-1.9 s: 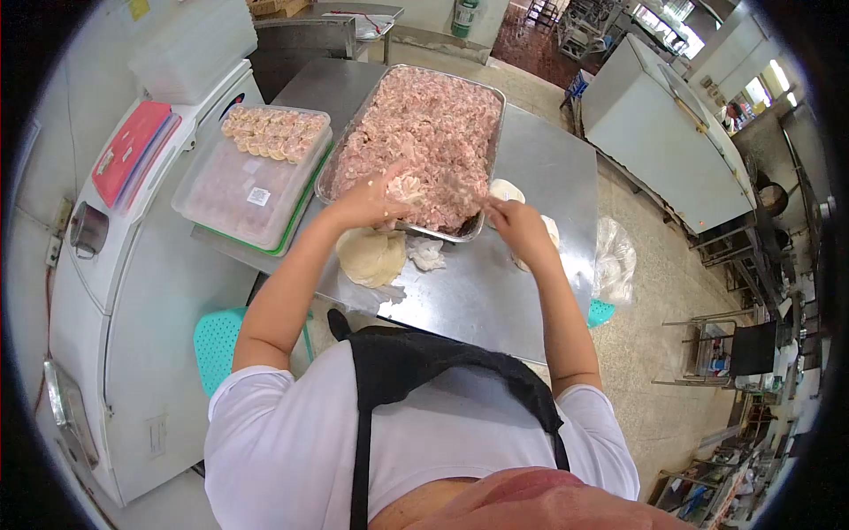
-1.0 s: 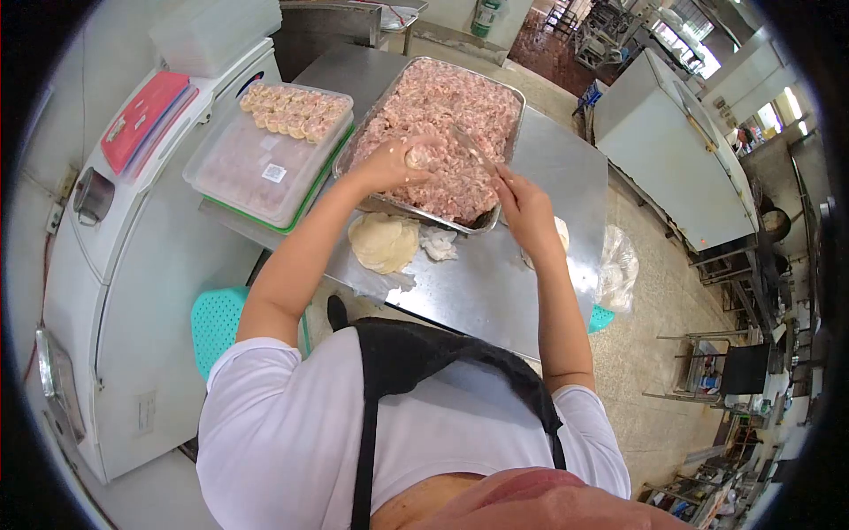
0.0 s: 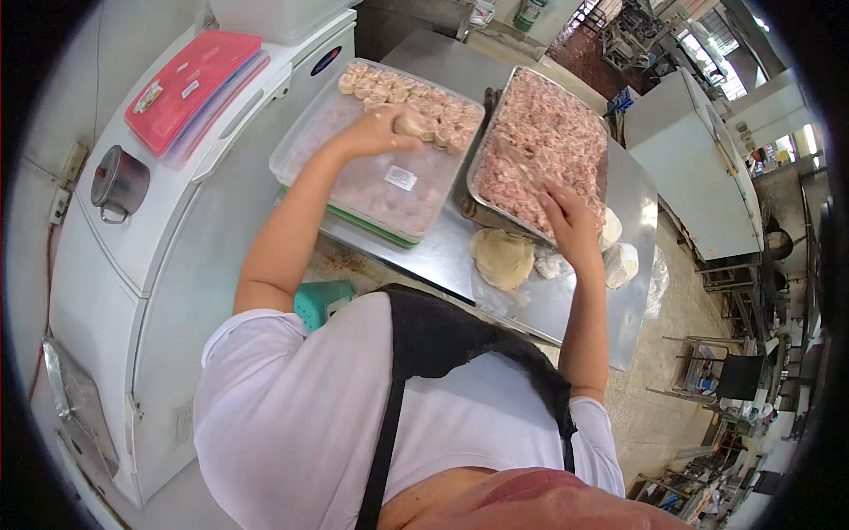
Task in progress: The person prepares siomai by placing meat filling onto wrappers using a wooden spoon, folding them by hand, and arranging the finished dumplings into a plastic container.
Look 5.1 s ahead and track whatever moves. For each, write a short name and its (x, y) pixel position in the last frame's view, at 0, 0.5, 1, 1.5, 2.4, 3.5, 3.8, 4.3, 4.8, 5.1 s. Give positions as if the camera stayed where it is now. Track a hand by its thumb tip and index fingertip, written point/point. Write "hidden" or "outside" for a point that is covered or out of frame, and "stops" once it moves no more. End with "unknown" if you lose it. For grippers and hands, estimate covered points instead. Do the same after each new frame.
flat filling spreader: (528, 174) (562, 231) (586, 209) (560, 211) (556, 220) (591, 179) (565, 195) (564, 185) (591, 208) (593, 207)
siomai wrapper with meat filling: (411, 125) (355, 105) (359, 104) stops
siomai wrapper with meat filling: hidden hidden hidden (516, 253) (537, 224) (556, 159) (532, 160) (536, 164) (561, 181) (538, 175)
left hand: (417, 148)/(415, 118) (357, 107)/(352, 72) (425, 128)/(430, 102) (511, 251)/(508, 244) (538, 213)/(540, 207) (552, 136)/(556, 138) (518, 123)/(539, 138) (536, 116)/(550, 135) (570, 202)/(569, 172) (546, 189)/(539, 168)
right hand: (545, 197)/(544, 183) (553, 240)/(557, 227) (602, 219)/(605, 225) (567, 219)/(568, 224) (565, 222)/(567, 230) (595, 194)/(584, 209) (580, 213)/(580, 207) (585, 207)/(585, 196) (609, 233)/(596, 226) (608, 228)/(604, 217)

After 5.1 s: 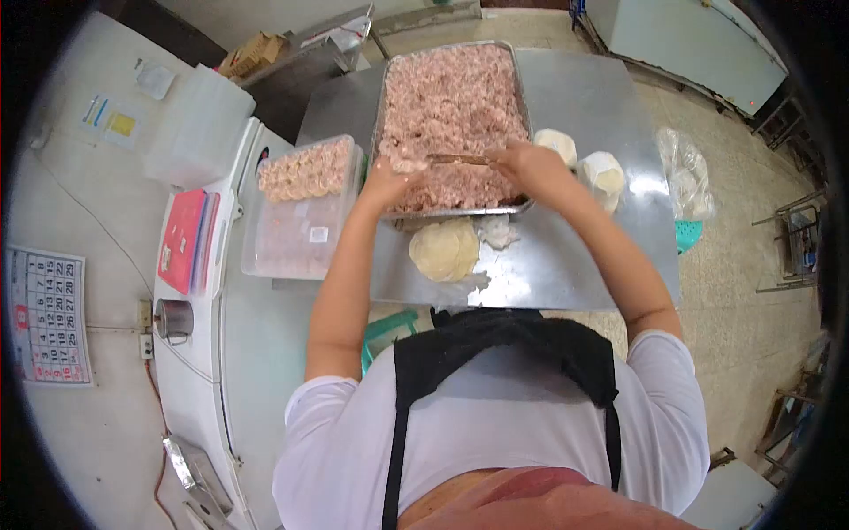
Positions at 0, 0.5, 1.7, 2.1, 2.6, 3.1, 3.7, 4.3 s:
flat filling spreader: (459, 159) (487, 148) (282, 235) (366, 214) (387, 213) (407, 212) (448, 186) (522, 174)
siomai wrapper with meat filling: (407, 163) (420, 167) (288, 226) (259, 214) (261, 196) (260, 196) (252, 198) (252, 198)
left hand: (420, 171)/(411, 154) (442, 175)/(431, 133) (296, 237)/(291, 220) (261, 221)/(253, 208) (259, 199)/(253, 189) (259, 200)/(254, 190) (255, 192)/(255, 186) (315, 161)/(314, 149)
right hand: (495, 168)/(487, 158) (511, 164)/(506, 155) (305, 237)/(308, 221) (367, 228)/(375, 213) unknown

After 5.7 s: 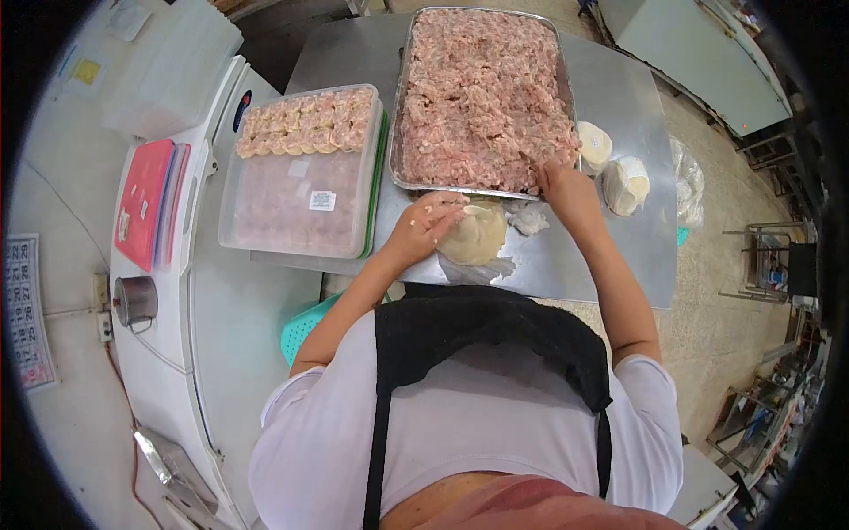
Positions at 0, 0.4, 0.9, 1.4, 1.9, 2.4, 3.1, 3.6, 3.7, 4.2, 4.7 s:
flat filling spreader: (539, 172) (499, 183) (505, 111) (509, 161) (517, 164) (511, 132) (528, 163) (519, 141) (516, 134) (561, 143) (510, 150)
siomai wrapper with meat filling: (464, 221) (439, 178) (412, 109) (459, 173) (447, 157) (450, 135) (425, 147) (461, 133) (464, 131) (493, 122) (456, 141)
left hand: (461, 214)/(462, 209) (425, 158)/(438, 148) (392, 103)/(400, 89) (443, 156)/(455, 149) (431, 138)/(446, 131) (431, 115)/(451, 109) (385, 123)/(418, 114) (406, 104)/(449, 92) (413, 98)/(454, 91) (508, 137)/(502, 86) (477, 148)/(455, 119)
right hand: (543, 166)/(553, 175) (512, 179)/(516, 192) (536, 122)/(542, 140) (511, 164)/(523, 175) (523, 164)/(532, 172) (517, 147)/(520, 175) (546, 167)/(550, 181) (557, 154)/(552, 142) (558, 151)/(553, 135) (591, 154)/(580, 145) (556, 163)/(548, 144)

